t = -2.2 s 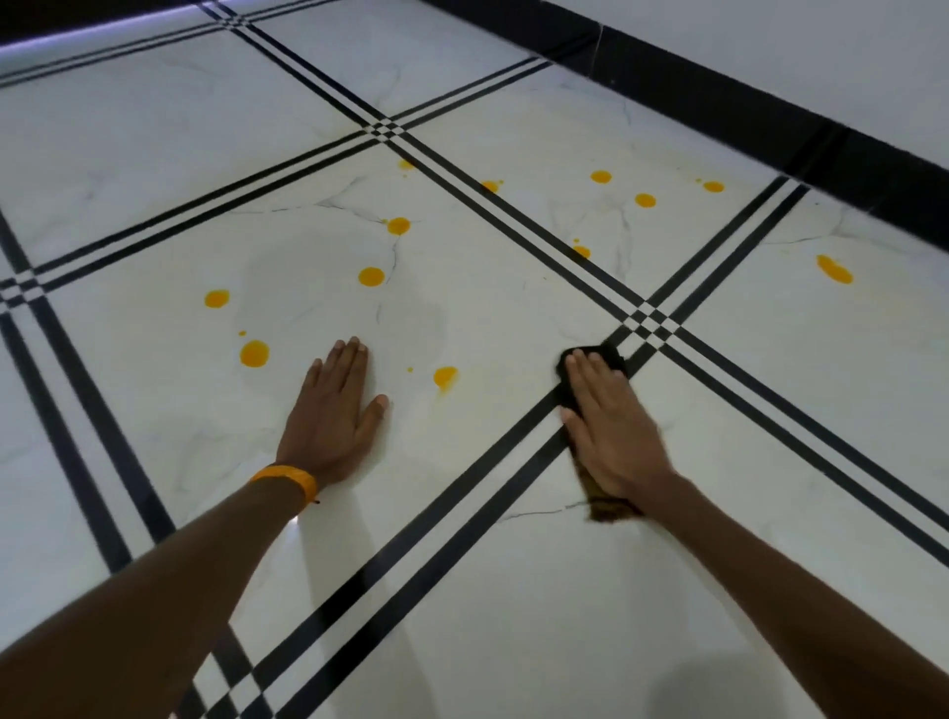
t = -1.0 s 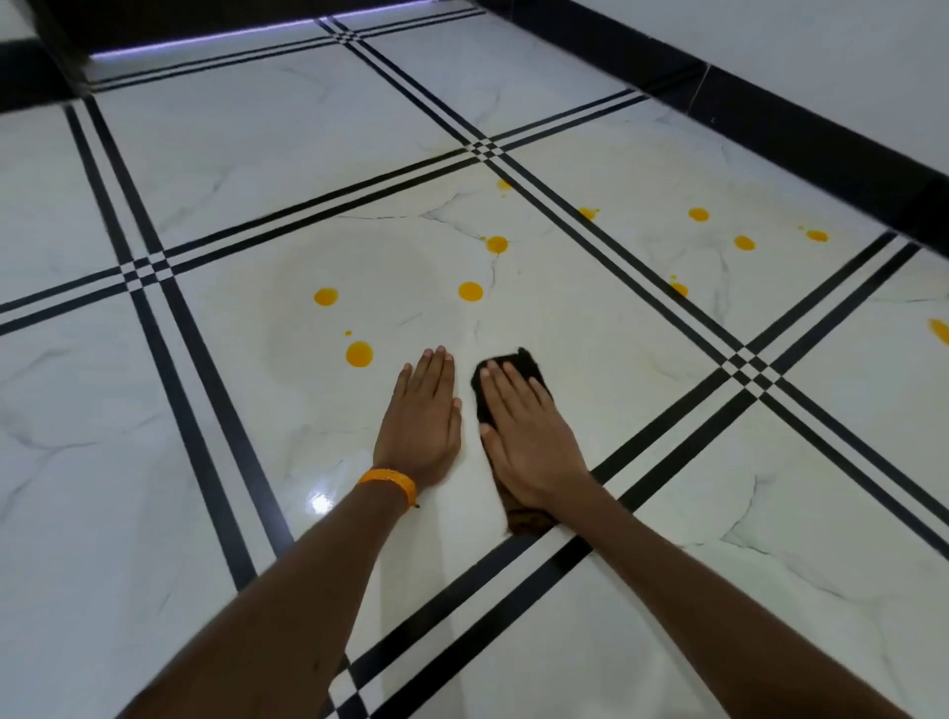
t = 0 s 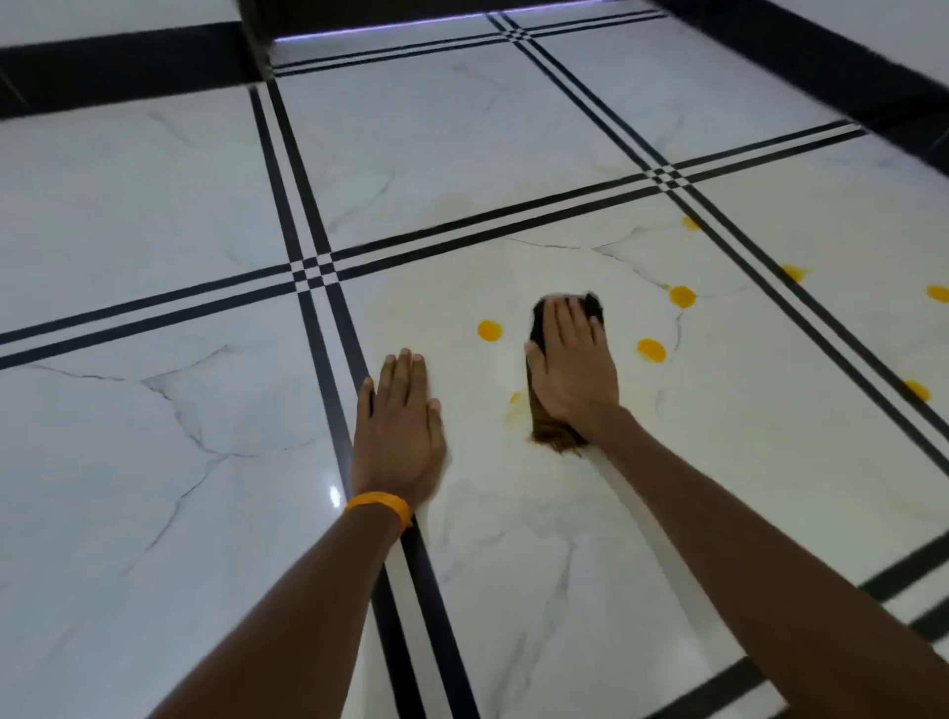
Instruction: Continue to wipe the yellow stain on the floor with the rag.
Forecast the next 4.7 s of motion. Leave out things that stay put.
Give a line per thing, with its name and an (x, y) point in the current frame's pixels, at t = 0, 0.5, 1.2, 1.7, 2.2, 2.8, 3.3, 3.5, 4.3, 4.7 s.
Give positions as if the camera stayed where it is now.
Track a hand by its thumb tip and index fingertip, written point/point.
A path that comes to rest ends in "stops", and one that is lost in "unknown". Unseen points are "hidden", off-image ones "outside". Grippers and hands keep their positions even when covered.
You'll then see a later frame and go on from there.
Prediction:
black and brown plaid rag: (564, 371) (528, 331) (592, 424) (699, 406) (720, 416) (701, 351) (716, 344) (640, 334) (913, 489) outside
left hand: (428, 399)/(414, 354) (428, 401)/(412, 354) (425, 399)/(410, 354) (429, 402)/(415, 356) (559, 374)/(544, 334) (574, 335)/(562, 295) (571, 333)/(562, 295) (570, 333)/(562, 295) (745, 402)/(724, 359) (798, 392)/(775, 346)
right hand: (534, 344)/(555, 311) (501, 304)/(517, 269) (558, 408)/(564, 358) (666, 382)/(677, 342) (695, 388)/(707, 347) (669, 330)/(671, 292) (688, 319)/(696, 285) (615, 316)/(624, 279) (881, 450)/(900, 413) outside

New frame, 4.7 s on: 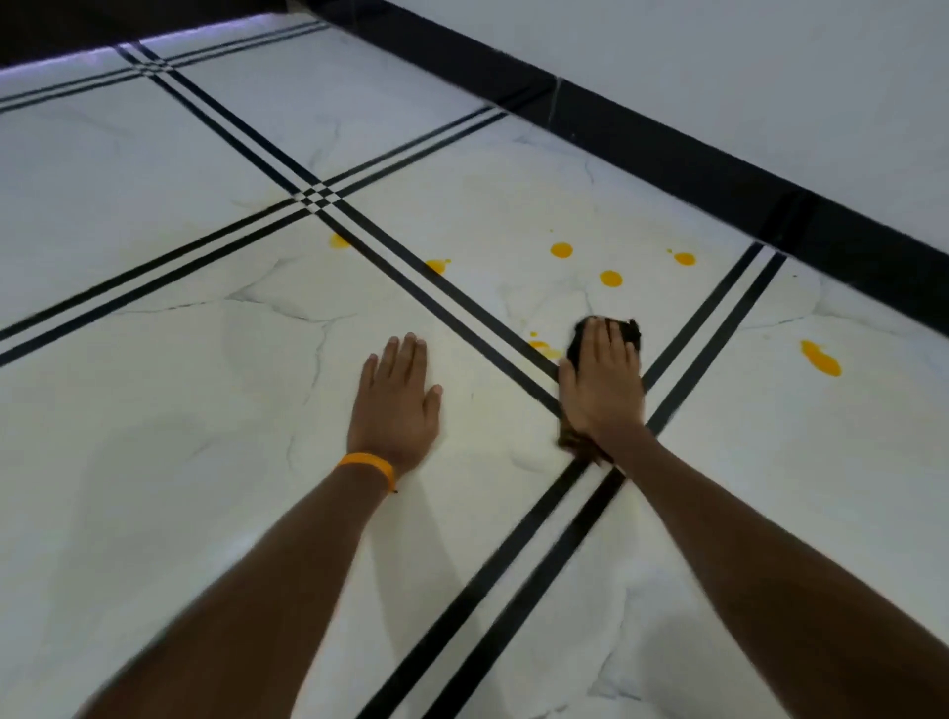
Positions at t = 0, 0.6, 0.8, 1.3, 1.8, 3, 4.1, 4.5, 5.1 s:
black and brown plaid rag: (598, 387) (532, 367) (572, 379) (678, 378) (778, 402) (752, 340) (674, 281) (666, 315) (648, 318)
left hand: (432, 387)/(415, 345) (433, 384)/(417, 338) (435, 384)/(416, 342) (551, 335)/(534, 294) (580, 336)/(557, 296) (583, 337)/(558, 297) (560, 310)/(531, 272) (558, 312)/(529, 273) (463, 307)/(428, 277)
right hand: (567, 357)/(592, 329) (498, 351)/(511, 312) (535, 369)/(539, 325) (647, 352)/(664, 317) (743, 377)/(747, 339) (728, 312)/(742, 285) (651, 255)/(663, 235) (638, 294)/(646, 264) (620, 287)/(637, 265)

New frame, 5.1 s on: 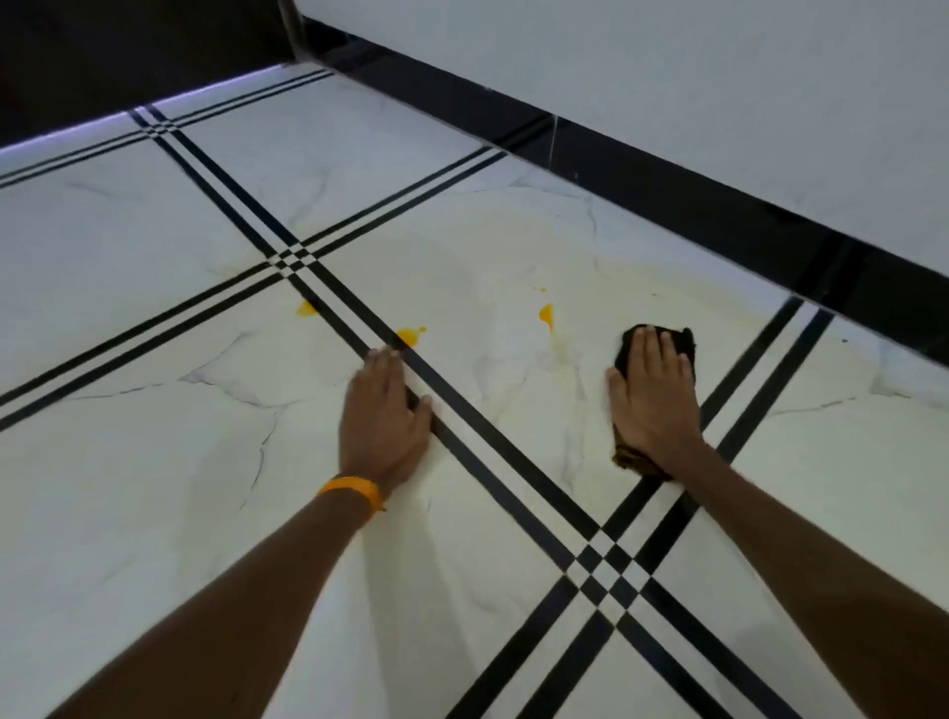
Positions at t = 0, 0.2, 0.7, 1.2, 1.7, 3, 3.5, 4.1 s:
black and brown plaid rag: (652, 399) (581, 382) (534, 351) (475, 351) (404, 349) (309, 368) (352, 398) (478, 453)
left hand: (427, 392)/(392, 355) (387, 392)/(340, 354) (385, 388)/(340, 353) (383, 389)/(340, 352) (263, 398)/(232, 363) (259, 400)/(230, 360) (255, 401)/(231, 364) (256, 411)/(242, 375)
right hand: (616, 364)/(641, 332) (538, 360)/(551, 321) (497, 338)/(511, 302) (439, 328)/(458, 300) (364, 333)/(382, 300) (259, 376)/(252, 337) (303, 395)/(306, 352) (428, 439)/(443, 387)

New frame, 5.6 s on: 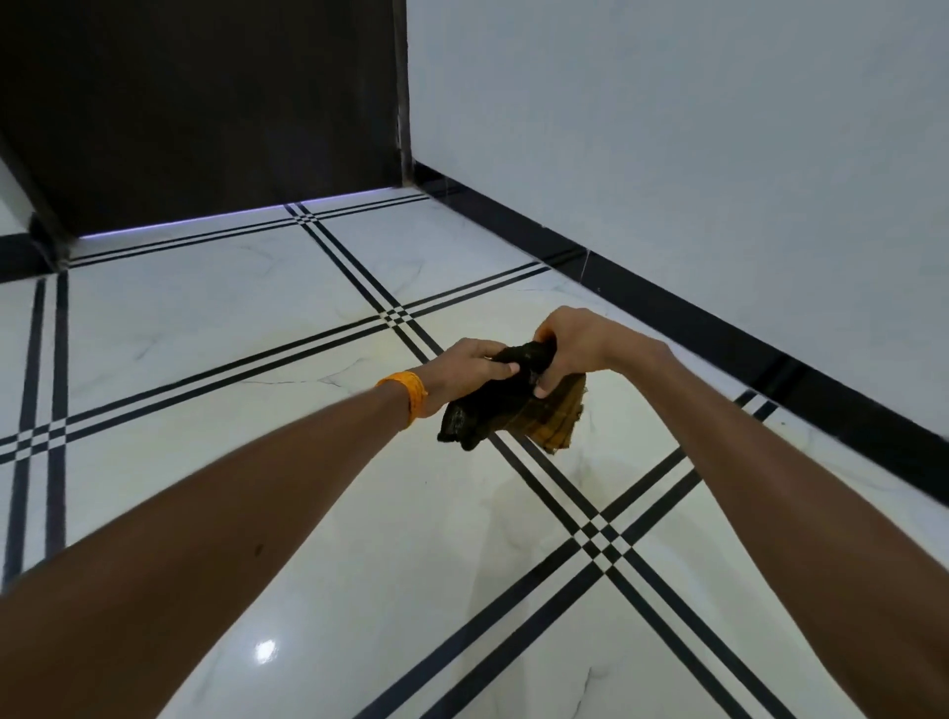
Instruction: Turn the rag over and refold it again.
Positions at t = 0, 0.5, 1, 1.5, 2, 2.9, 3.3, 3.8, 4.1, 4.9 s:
black and brown plaid rag: (513, 399) (530, 402) (484, 387) (516, 395) (488, 396) (530, 337) (527, 307) (508, 330) (521, 335) (486, 364)
left hand: (516, 367)/(521, 371) (492, 331)/(484, 347) (505, 294)/(492, 333) (521, 333)/(526, 305) (465, 349)/(479, 316) (460, 275)/(479, 275) (469, 248)/(474, 238) (437, 271)/(465, 272) (439, 250)/(464, 265) (460, 357)/(468, 339)
right hand: (529, 392)/(534, 362) (532, 366)/(543, 369) (560, 318)/(568, 325) (571, 358)/(497, 398) (513, 375)/(499, 356) (583, 289)/(596, 287) (587, 283)/(595, 261) (588, 314)/(582, 309) (606, 266)/(581, 259) (527, 338)/(514, 336)

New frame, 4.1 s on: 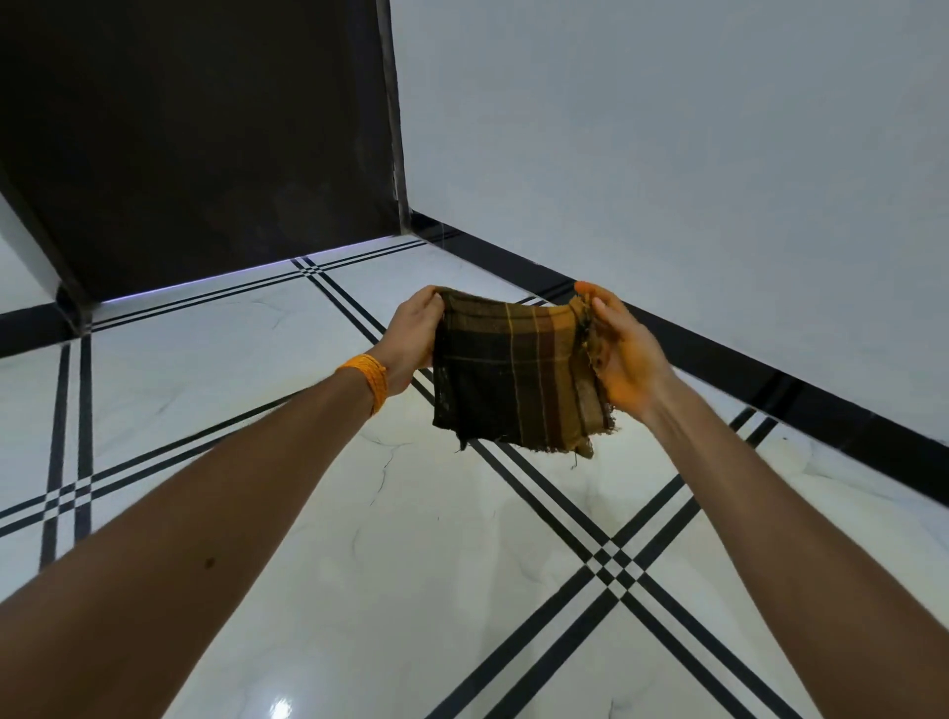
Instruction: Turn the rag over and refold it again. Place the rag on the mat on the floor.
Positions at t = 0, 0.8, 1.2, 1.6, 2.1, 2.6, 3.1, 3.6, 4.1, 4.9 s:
black and brown plaid rag: (519, 371) (489, 399) (496, 381) (497, 388) (500, 387) (533, 392) (541, 389) (551, 369) outside hidden
left hand: (439, 298)/(462, 309) (464, 394)/(471, 376) (453, 352)/(456, 334) (460, 371)/(462, 348) (456, 366)/(458, 373) (545, 402)/(549, 378) (545, 380)/(551, 358) (560, 348)/(557, 333) outside unknown
right hand: (592, 303)/(569, 298) (525, 373)/(513, 371) (539, 372)/(544, 354) (548, 384)/(545, 354) (545, 341)/(544, 356) (521, 349)/(515, 319) (558, 362)/(532, 392) (557, 347)/(549, 340) outside unknown

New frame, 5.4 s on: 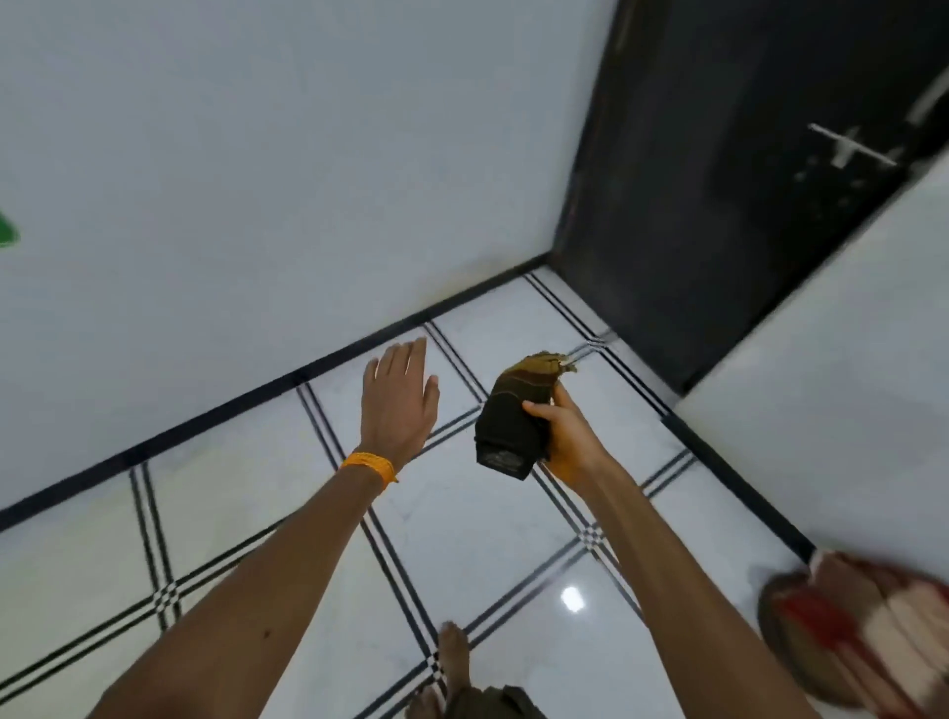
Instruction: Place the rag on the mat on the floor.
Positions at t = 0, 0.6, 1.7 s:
black and brown plaid rag: (516, 415) (918, 555) outside
left hand: (430, 377)/(418, 342) (782, 447)/(779, 411) outside
right hand: (524, 411)/(524, 372) (923, 547)/(923, 523) outside

